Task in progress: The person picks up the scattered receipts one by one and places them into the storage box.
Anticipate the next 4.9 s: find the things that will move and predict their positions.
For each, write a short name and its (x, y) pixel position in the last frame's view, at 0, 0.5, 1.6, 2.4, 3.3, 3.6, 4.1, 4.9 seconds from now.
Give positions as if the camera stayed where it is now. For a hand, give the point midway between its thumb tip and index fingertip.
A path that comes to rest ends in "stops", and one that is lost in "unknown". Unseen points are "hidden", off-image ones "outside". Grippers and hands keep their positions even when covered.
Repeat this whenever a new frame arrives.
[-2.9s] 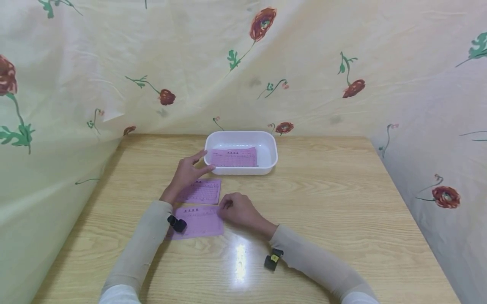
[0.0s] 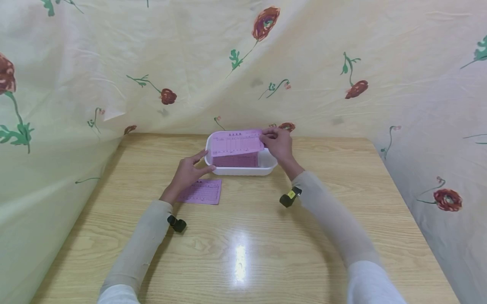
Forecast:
pink paper receipt: (237, 143) (233, 152) (235, 158) stops
right hand: (269, 135) (263, 141) (264, 140) (241, 173) (229, 183) (227, 183) stops

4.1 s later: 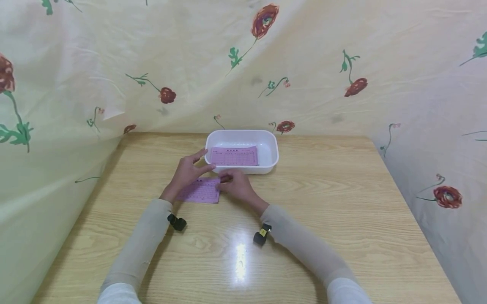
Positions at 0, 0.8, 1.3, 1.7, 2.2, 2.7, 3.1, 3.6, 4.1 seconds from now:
pink paper receipt: (199, 190) (198, 191) (201, 191) (206, 193) (217, 193) (227, 194) (232, 181) (237, 155) (241, 142)
right hand: (224, 182) (224, 183) (227, 185) (234, 183) (247, 181) (258, 181) (265, 169) (271, 146) (275, 135)

